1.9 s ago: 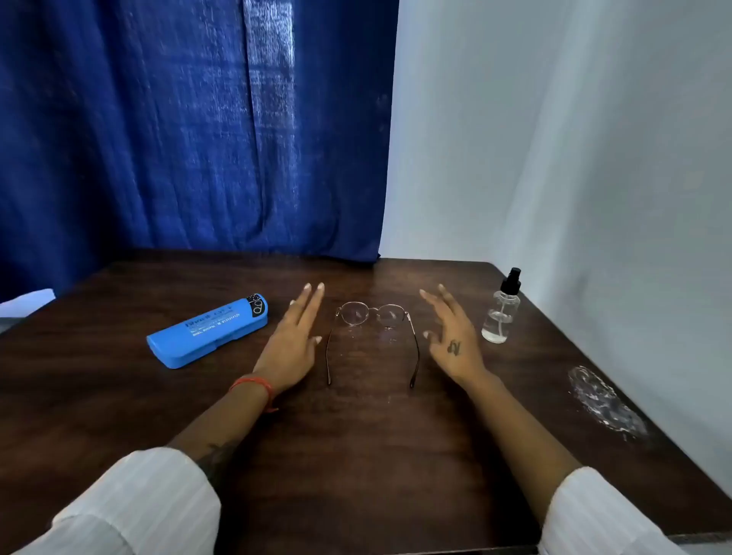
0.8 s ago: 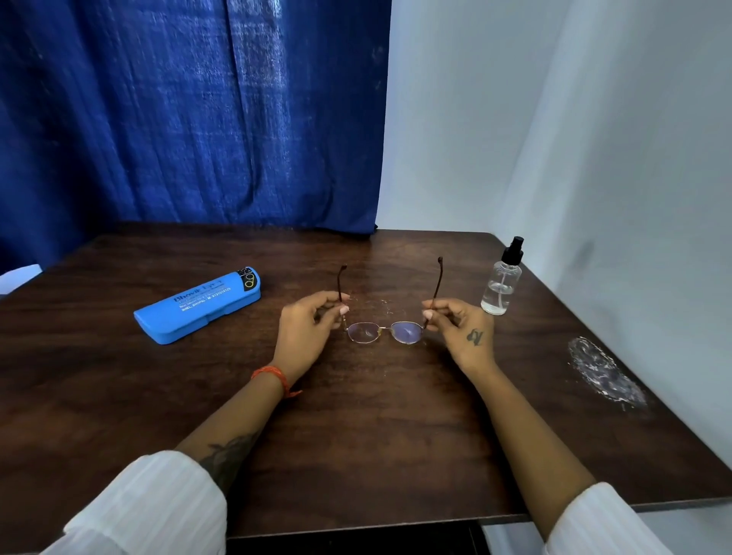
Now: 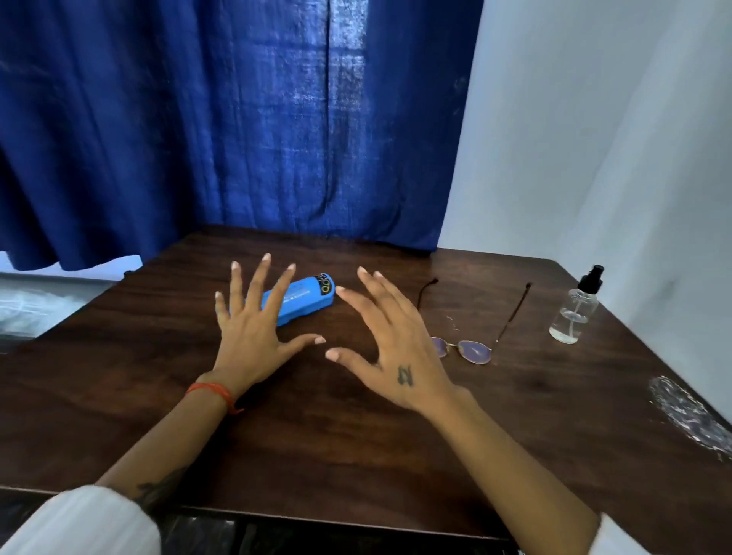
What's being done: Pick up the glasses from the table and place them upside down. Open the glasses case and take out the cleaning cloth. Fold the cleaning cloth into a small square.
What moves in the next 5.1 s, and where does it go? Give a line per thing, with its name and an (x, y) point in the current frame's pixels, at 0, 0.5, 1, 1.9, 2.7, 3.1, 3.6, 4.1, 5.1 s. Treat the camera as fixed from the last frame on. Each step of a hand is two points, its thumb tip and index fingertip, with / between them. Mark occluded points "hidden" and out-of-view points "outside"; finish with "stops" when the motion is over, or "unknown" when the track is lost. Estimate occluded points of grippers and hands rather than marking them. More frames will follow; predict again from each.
blue glasses case: (286, 302) (276, 308) (319, 341) (330, 336) (329, 335) stops
yellow cleaning cloth: hidden hidden hidden (331, 349) (323, 344) (390, 365) (398, 382) (414, 383) (420, 409)
left hand: (324, 336)/(291, 265) (280, 327)/(240, 268) (309, 361)/(294, 304) (315, 374)/(287, 290) (315, 369)/(288, 291) (307, 371)/(290, 309) (395, 393)/(404, 362) (357, 377)/(382, 378) (378, 405)/(382, 399)
right hand: (329, 347)/(340, 286) (292, 319)/(280, 278) (331, 351)/(327, 319) (337, 301)/(338, 283) (357, 331)/(352, 332) (391, 348)/(395, 346) (407, 365)/(404, 353) (454, 378)/(429, 380) (444, 370)/(438, 363)

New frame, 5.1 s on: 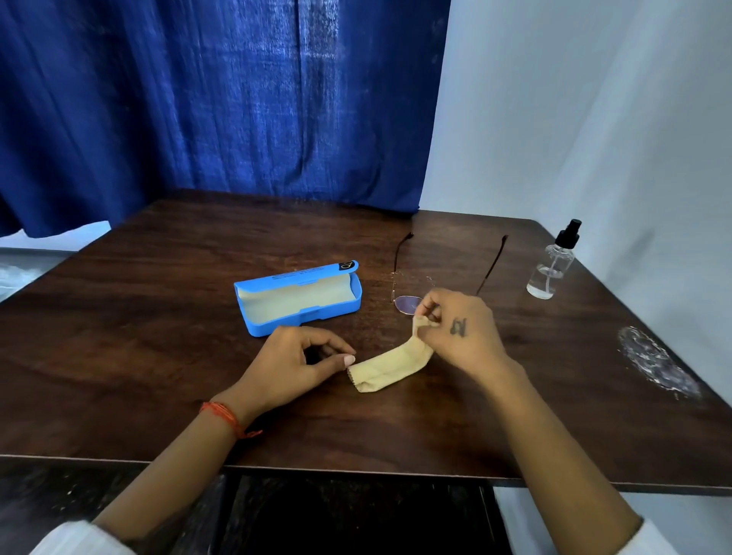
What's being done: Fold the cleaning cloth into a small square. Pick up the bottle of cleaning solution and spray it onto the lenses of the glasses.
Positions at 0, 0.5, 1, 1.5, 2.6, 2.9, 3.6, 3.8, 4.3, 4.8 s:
yellow cleaning cloth: (395, 363) (387, 366) (388, 365) (387, 378) (383, 364) (381, 354) stops
clear spray bottle with black nozzle: (554, 263) (554, 263) (554, 263) (554, 263) (554, 263) (554, 263) (554, 263) (554, 263) (574, 280) (528, 329)
left hand: (353, 360)/(357, 355) (351, 354)/(358, 345) (371, 355)/(379, 329) (371, 354)/(380, 353) (374, 371)/(379, 349) (374, 357)/(379, 342) (533, 359)/(537, 323) (531, 359)/(536, 324) (529, 354)/(530, 320) (404, 293)/(388, 272)
right hand: (420, 325)/(413, 319) (414, 317)/(423, 336) (391, 348)/(383, 333) (391, 359)/(385, 353) (390, 371)/(384, 351) (384, 362)/(381, 343) (564, 262)/(592, 242) (537, 262)/(582, 242) (542, 285)/(566, 262) (499, 344)/(521, 324)

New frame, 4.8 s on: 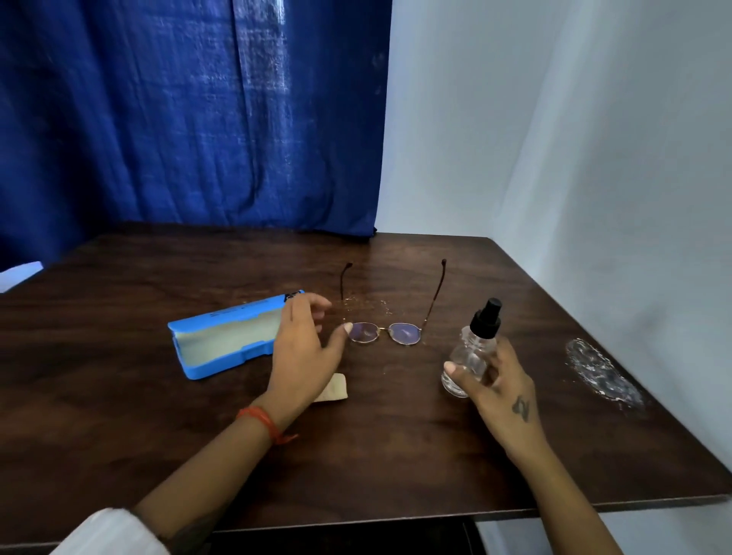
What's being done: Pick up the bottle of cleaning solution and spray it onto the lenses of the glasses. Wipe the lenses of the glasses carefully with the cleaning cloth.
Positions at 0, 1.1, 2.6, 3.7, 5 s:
metal-framed glasses: (384, 330) (384, 310) (393, 302) (391, 304) (387, 305)
yellow cleaning cloth: (332, 388) (332, 388) (332, 388) (332, 388) (383, 294)
clear spray bottle with black nozzle: (471, 351) (462, 358) (452, 340) (493, 320) (493, 319)
left hand: (349, 323)/(330, 302) (350, 307)/(354, 298) (352, 299)/(355, 286) stops
right hand: (446, 368)/(464, 347) (444, 365)/(472, 279) (434, 341)/(453, 281) (467, 320)/(501, 285) (390, 290)/(391, 274)

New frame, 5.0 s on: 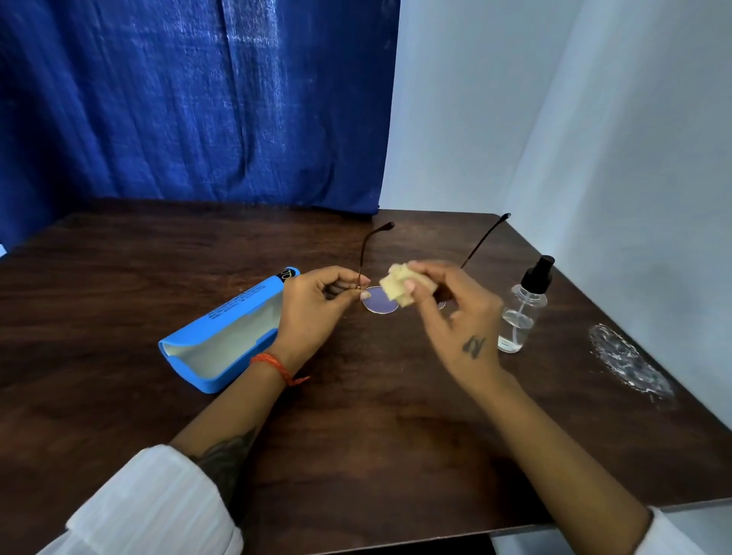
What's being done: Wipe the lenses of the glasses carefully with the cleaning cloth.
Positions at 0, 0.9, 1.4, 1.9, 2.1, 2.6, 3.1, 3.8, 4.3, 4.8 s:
metal-framed glasses: (404, 294) (404, 281) (409, 286) (405, 290) (410, 289) (402, 291) (398, 278) (391, 277) (386, 290) (376, 284)
yellow cleaning cloth: (405, 284) (392, 297) (386, 299) (381, 297) (385, 300) (377, 295) (407, 289) (448, 279) (438, 287) (413, 282)
left hand: (366, 292)/(368, 275) (370, 289)/(373, 270) (371, 290)/(378, 275) (368, 291)/(373, 276) (368, 291)/(377, 278) (364, 287)/(371, 272) (355, 274)/(357, 260) (336, 251)/(344, 237) (387, 292)/(389, 280) (379, 283)/(377, 275)
right hand: (413, 279)/(413, 261) (388, 306)/(393, 290) (385, 309)/(383, 297) (382, 312)/(378, 291) (383, 310)/(384, 301) (377, 309)/(377, 287) (414, 294)/(408, 283) (453, 261)/(449, 257) (440, 268)/(433, 268) (423, 287)/(415, 271)

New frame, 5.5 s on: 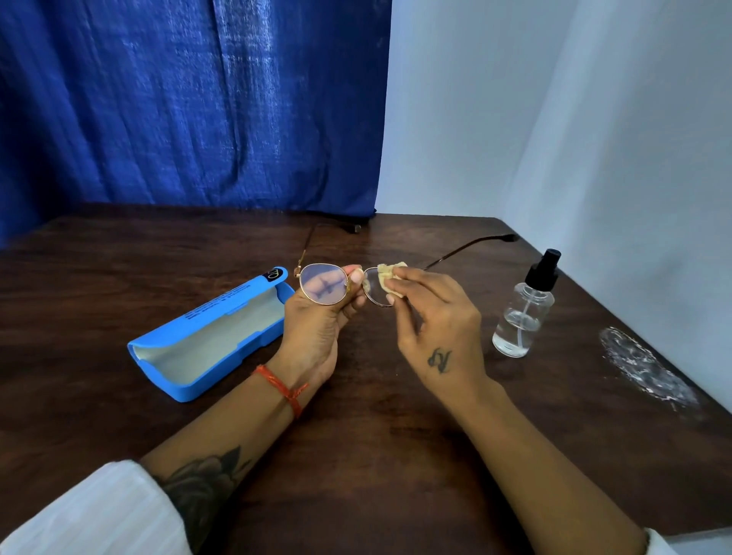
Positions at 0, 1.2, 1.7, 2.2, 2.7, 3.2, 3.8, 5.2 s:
metal-framed glasses: (356, 279) (362, 282) (357, 280) (357, 280) (357, 280) (356, 279) (358, 279) (364, 260)
yellow cleaning cloth: (391, 278) (384, 277) (386, 278) (389, 279) (389, 280) (389, 281) (389, 279) (440, 274)
left hand: (351, 275)/(357, 266) (361, 279)/(364, 272) (352, 275)/(359, 269) (352, 275)/(359, 267) (360, 275)/(361, 267) (357, 275)/(359, 266) (353, 274)/(357, 265) (364, 264)/(364, 266)
right hand: (402, 294)/(394, 277) (397, 297)/(385, 281) (399, 299)/(390, 271) (402, 300)/(393, 275) (401, 302)/(392, 277) (400, 302)/(392, 279) (399, 300)/(391, 275) (462, 261)/(459, 259)

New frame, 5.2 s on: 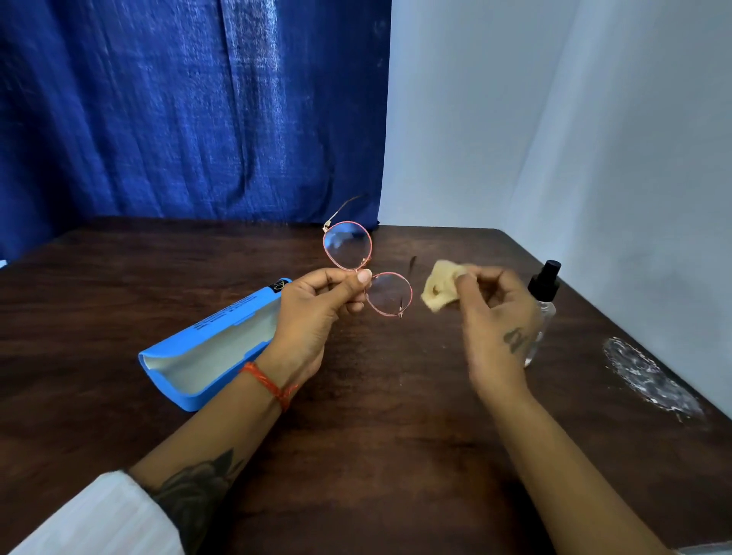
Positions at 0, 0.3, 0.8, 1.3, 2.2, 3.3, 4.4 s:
metal-framed glasses: (368, 271) (370, 275) (369, 277) (370, 278) (367, 280) (369, 281) (392, 303)
yellow cleaning cloth: (443, 285) (386, 291) (384, 291) (393, 288) (383, 310) (385, 293) (394, 278)
left hand: (369, 275)/(368, 277) (371, 278)/(372, 282) (373, 280)/(375, 287) (373, 279)/(374, 287) (369, 280)/(370, 288) (372, 283)/(376, 294) (391, 304)/(395, 310)
right hand: (463, 273)/(461, 270) (387, 299)/(385, 292) (389, 299)/(387, 279) (404, 297)/(398, 280) (398, 323)/(378, 319) (395, 306)/(380, 291) (425, 296)/(393, 282)

